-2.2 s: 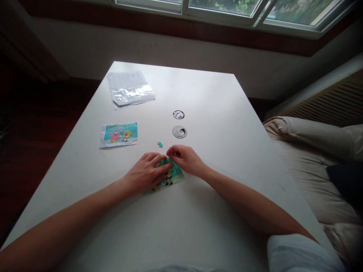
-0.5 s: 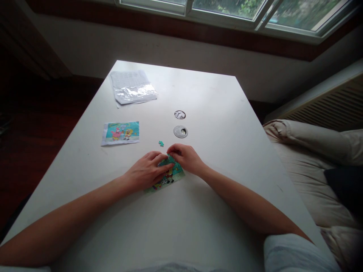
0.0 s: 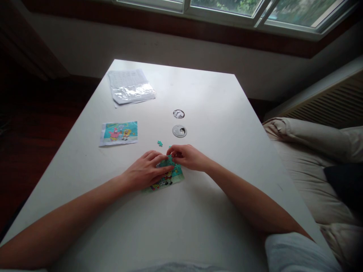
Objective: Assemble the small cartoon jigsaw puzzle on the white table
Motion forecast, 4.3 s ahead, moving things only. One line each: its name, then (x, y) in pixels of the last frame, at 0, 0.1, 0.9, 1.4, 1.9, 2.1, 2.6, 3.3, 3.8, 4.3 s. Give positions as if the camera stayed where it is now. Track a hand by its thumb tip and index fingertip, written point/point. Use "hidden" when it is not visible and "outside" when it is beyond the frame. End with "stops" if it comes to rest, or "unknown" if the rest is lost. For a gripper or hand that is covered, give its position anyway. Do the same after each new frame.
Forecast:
cartoon jigsaw puzzle: (163, 175) (164, 174) (160, 173) (155, 168) (154, 168) (154, 168) (154, 168) (154, 167) (154, 167) (152, 165)
small teal puzzle piece: (170, 157) (170, 157) (178, 153) (170, 162) (169, 163) (167, 160) (167, 159) (173, 153) (176, 149) (175, 149)
left hand: (164, 174)/(174, 169) (164, 175)/(174, 169) (160, 172)/(172, 170) (159, 168)/(168, 166) (160, 169)/(169, 167) (160, 169)/(168, 167) (160, 168)/(166, 167) (161, 167)/(168, 163) (160, 167)/(168, 162) (159, 164)/(165, 160)
right hand: (175, 160)/(168, 158) (175, 160)/(168, 158) (182, 150)/(178, 146) (174, 165)/(171, 163) (173, 162)/(172, 163) (172, 160)/(168, 160) (170, 159)/(168, 161) (174, 152)/(171, 154) (180, 148)/(177, 146) (178, 151)/(174, 145)

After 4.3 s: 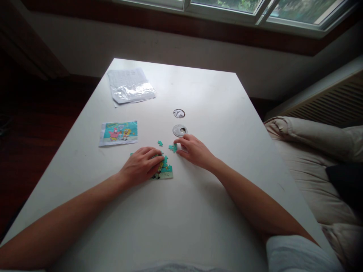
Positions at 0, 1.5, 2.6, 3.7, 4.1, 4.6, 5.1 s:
small teal puzzle piece: (175, 149) (172, 159) (164, 158) stops
left hand: (159, 164)/(165, 160) (155, 157)/(159, 156) (160, 161)/(162, 161) (161, 160)/(156, 164) stops
right hand: (179, 151)/(175, 145) (177, 159)/(174, 157) (166, 160)/(165, 158) (167, 158)/(167, 156) (166, 159)/(167, 158) (164, 159)/(165, 159) (165, 160)/(166, 161)

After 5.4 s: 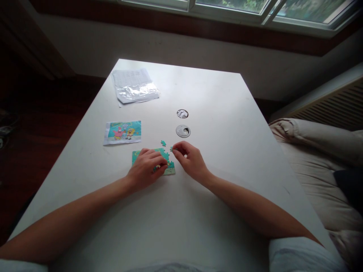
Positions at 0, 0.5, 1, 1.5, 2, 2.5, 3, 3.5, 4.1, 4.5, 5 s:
small teal puzzle piece: hidden hidden hidden hidden hidden hidden hidden hidden (165, 158) (165, 161) (173, 159)
left hand: (166, 165)/(165, 168) (162, 162)/(160, 162) (166, 167)/(170, 163) (165, 167)/(170, 163) (166, 168)/(169, 164) (163, 166)/(166, 164) (162, 161)/(162, 158) (161, 162)/(162, 159) (161, 158)/(161, 160) (163, 161)/(161, 162) (165, 168)/(166, 165)
right hand: (175, 151)/(173, 152) (176, 147)/(170, 141) (172, 152)/(170, 150) (173, 152)/(171, 152) (172, 153)/(171, 153) (173, 150)/(171, 153) (175, 148)/(173, 150) (175, 148)/(173, 150) (168, 160)/(169, 160) (167, 161)/(169, 162) (177, 157)/(178, 158)

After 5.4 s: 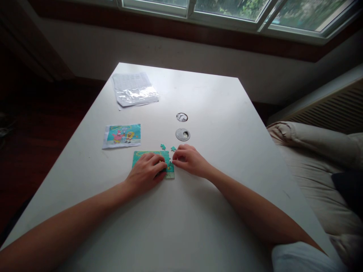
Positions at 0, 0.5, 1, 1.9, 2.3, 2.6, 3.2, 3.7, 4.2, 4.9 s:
small teal puzzle piece: (163, 147) (163, 147) (163, 147) (163, 147) (163, 147) (163, 147) (169, 149) (170, 152) stops
left hand: (165, 171)/(166, 170) (166, 173)/(168, 169) (167, 175)/(170, 172) (167, 184)/(176, 182) (167, 182)/(176, 179) (167, 183)/(175, 179) (166, 178)/(170, 177) stops
right hand: (173, 161)/(175, 163) (172, 162)/(175, 162) (171, 162)/(175, 162) (177, 152)/(178, 153) (176, 150)/(172, 149) (176, 150)/(175, 148) (174, 151)/(171, 150) (174, 154)/(170, 150) (172, 158)/(170, 152) (172, 157)/(171, 151)

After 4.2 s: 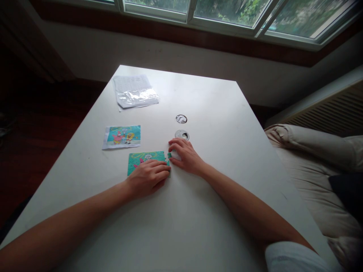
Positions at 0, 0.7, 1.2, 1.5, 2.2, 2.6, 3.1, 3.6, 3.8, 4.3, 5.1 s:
right hand: (171, 159)/(169, 153) (171, 158)/(171, 153) (175, 155)/(172, 155) (176, 155)/(172, 154) (172, 156)/(170, 157) (172, 157)/(169, 157) (173, 156)/(172, 157) (177, 151)/(173, 148) (176, 152)/(174, 149) (174, 151)/(171, 149) (173, 154)/(172, 155)

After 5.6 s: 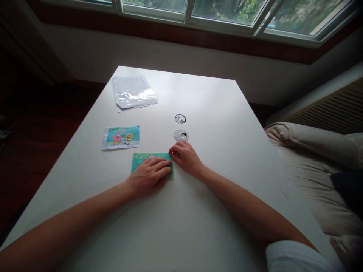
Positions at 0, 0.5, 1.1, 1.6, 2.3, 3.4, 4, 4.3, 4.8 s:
cartoon jigsaw puzzle: (152, 166) (151, 166) (154, 165) (159, 165) (170, 159) (173, 157) (171, 157) stops
left hand: (166, 178)/(173, 173) (164, 174)/(169, 171) (154, 159)/(159, 155) (156, 159)/(161, 155) (166, 175)/(167, 156) (167, 169)/(170, 151) (174, 175)/(177, 156) (171, 169)/(171, 151) (166, 166)/(166, 147)
right hand: (172, 153)/(171, 155) (171, 158)/(167, 160) (163, 172)/(161, 154) (170, 185)/(169, 159) (174, 175)/(176, 153) (167, 172)/(170, 149) (178, 165)/(179, 146) (177, 165)/(177, 147) (171, 167)/(176, 147)

